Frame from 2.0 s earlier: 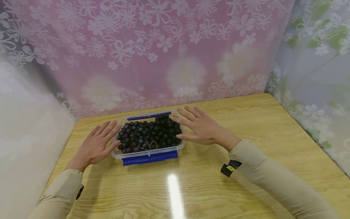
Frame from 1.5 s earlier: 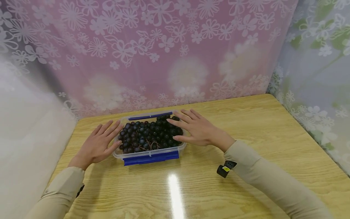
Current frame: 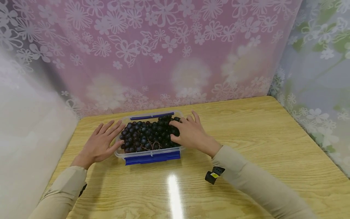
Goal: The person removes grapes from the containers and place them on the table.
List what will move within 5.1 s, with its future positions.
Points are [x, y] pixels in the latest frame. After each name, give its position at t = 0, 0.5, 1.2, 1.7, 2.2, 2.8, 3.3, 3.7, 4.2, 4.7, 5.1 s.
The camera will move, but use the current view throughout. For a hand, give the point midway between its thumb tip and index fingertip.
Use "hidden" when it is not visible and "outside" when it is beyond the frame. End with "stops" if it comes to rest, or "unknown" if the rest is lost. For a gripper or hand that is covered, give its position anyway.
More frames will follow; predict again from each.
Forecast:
large bunch of black grapes: [167, 133] [167, 133] [168, 132] [170, 127] [173, 120] [177, 113] [183, 105] [184, 98] [201, 107] [206, 125] [203, 136]
right hand: [174, 129] [173, 129] [174, 127] [173, 120] [173, 107] [179, 97] [186, 85] [187, 75] [198, 82] [205, 103] [204, 113]

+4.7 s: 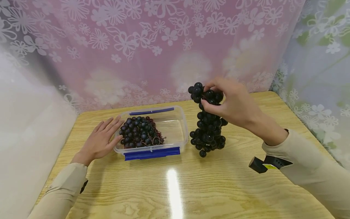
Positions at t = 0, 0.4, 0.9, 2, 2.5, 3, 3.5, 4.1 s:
large bunch of black grapes: [208, 120] [206, 131] [203, 130] [201, 129] [199, 131] stops
right hand: [207, 98] [205, 108] [201, 103] [194, 99] [190, 104] [190, 107] [190, 108] [192, 111]

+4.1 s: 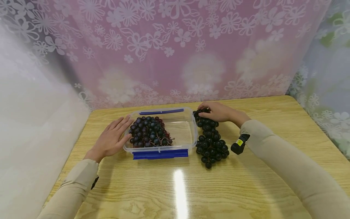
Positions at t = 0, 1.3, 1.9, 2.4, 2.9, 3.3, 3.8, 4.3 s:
large bunch of black grapes: [210, 137] [217, 140] stops
right hand: [202, 113] [202, 109] [190, 116] [177, 124] unknown

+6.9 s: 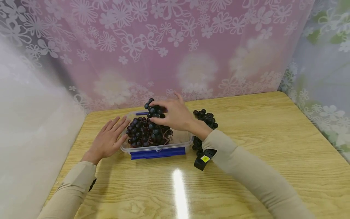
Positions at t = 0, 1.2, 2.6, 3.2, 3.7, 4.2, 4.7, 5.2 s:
small bunch of blue-black grapes: [157, 120] [209, 106] [228, 127] [228, 130] stops
right hand: [154, 112] [206, 92] [225, 118] [221, 123] [221, 123] [223, 121] [225, 113] [218, 110]

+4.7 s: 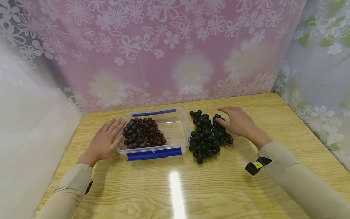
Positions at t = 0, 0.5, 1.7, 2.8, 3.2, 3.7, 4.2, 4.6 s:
right hand: [220, 114] [214, 111] [175, 115] [151, 128] [149, 131] [148, 131] [150, 131] [151, 134]

